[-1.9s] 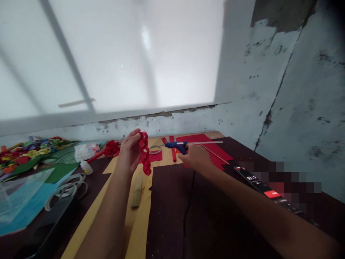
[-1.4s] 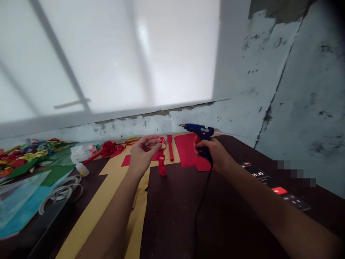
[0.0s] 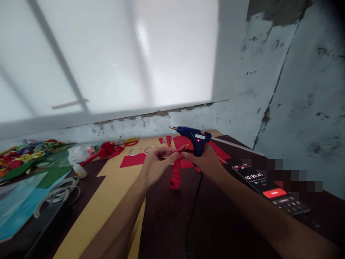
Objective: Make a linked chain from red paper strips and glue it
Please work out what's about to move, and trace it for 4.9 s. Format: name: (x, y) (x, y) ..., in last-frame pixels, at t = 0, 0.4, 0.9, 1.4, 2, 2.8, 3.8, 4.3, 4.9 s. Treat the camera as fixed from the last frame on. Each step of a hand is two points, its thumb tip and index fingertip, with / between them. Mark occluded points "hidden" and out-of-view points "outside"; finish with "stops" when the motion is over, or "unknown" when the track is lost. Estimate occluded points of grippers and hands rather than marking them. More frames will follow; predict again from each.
red paper chain: (176, 170) (177, 171) (172, 167) (172, 166) (172, 165) (173, 166) (171, 166) (160, 152) (149, 149)
blue hot glue gun: (194, 136) (194, 137) (203, 133) (198, 137) (198, 138) (197, 139) (195, 143) (206, 132) (149, 177)
left hand: (180, 154)/(179, 153) (179, 155)/(178, 155) (172, 149)/(170, 148) (172, 149)/(171, 148) (173, 149)/(172, 148) (173, 150)/(173, 149) (172, 149)/(172, 149) (148, 137)/(147, 135) (143, 134)/(141, 131)
right hand: (182, 153)/(182, 150) (182, 152)/(182, 149) (200, 141)/(201, 146) (197, 147)/(201, 154) (197, 148)/(201, 156) (195, 149)/(202, 156) (194, 152)/(199, 156) (201, 139)/(206, 149) (149, 179)/(158, 189)

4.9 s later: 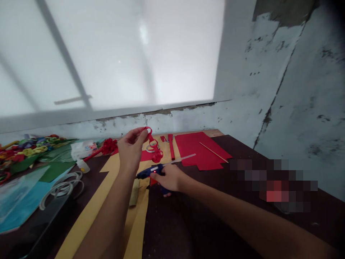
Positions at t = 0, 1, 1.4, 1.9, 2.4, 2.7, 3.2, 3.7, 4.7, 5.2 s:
red paper chain: (154, 146) (181, 166) (180, 165) (180, 165) (179, 164) (181, 164) (180, 165) (180, 166) (183, 169) (181, 169)
blue hot glue gun: (153, 173) (142, 178) stops
left hand: (148, 131)/(146, 128) (180, 149)/(177, 142) (178, 150)/(178, 148) (176, 151)/(178, 150) (176, 151)/(178, 151) (177, 151)/(176, 140) (178, 151)/(182, 147) (176, 146)/(176, 154) (182, 150)/(178, 157) (182, 149)/(179, 157)
right hand: (152, 175)/(160, 185) (185, 147)/(182, 146) (183, 150)/(180, 148) (183, 152)/(181, 149) (182, 152)/(180, 150) (183, 152)/(180, 150) (183, 152)/(180, 151) (182, 150)/(181, 148) (186, 154)/(185, 149) (185, 153)/(186, 149)

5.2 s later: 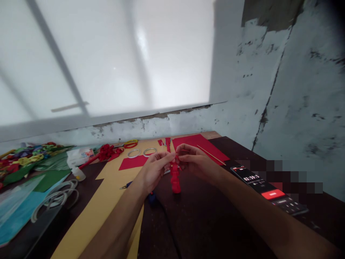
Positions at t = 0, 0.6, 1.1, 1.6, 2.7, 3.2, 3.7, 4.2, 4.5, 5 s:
red paper chain: (175, 174) (176, 173) (175, 172) (176, 170) (178, 168) (179, 169) (175, 172) (165, 161) (167, 158) (177, 154)
left hand: (176, 153)/(174, 162) (173, 155)/(175, 153) (171, 156)/(175, 153) (178, 158)/(176, 147) (178, 157)/(180, 150) (178, 159)/(182, 151) (171, 152)/(171, 148) (158, 147)/(156, 145) (156, 146)/(155, 143) (161, 148)/(159, 148)
right hand: (179, 158)/(181, 154) (180, 159)/(180, 153) (177, 162)/(177, 154) (182, 154)/(182, 147) (179, 154)/(180, 151) (182, 153)/(185, 150) (179, 151)/(176, 152) (178, 180)/(173, 171) (170, 179)/(170, 171) (192, 155)/(190, 152)

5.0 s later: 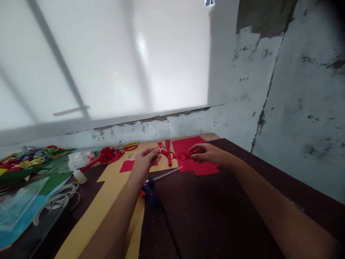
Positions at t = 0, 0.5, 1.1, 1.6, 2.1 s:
red paper chain: (177, 156) (188, 161) (201, 161) (217, 151) (225, 143)
small red paper piece: (205, 168) (205, 168) (205, 168) (207, 168) (192, 166)
left hand: (161, 150)/(159, 150) (169, 170)/(172, 167) (183, 168)/(184, 166) (201, 176)/(198, 173) (184, 157)/(184, 163)
right hand: (191, 157)/(189, 154) (196, 147)/(195, 148) (212, 145)/(211, 146) (218, 131)/(217, 132) (222, 125)/(221, 125)

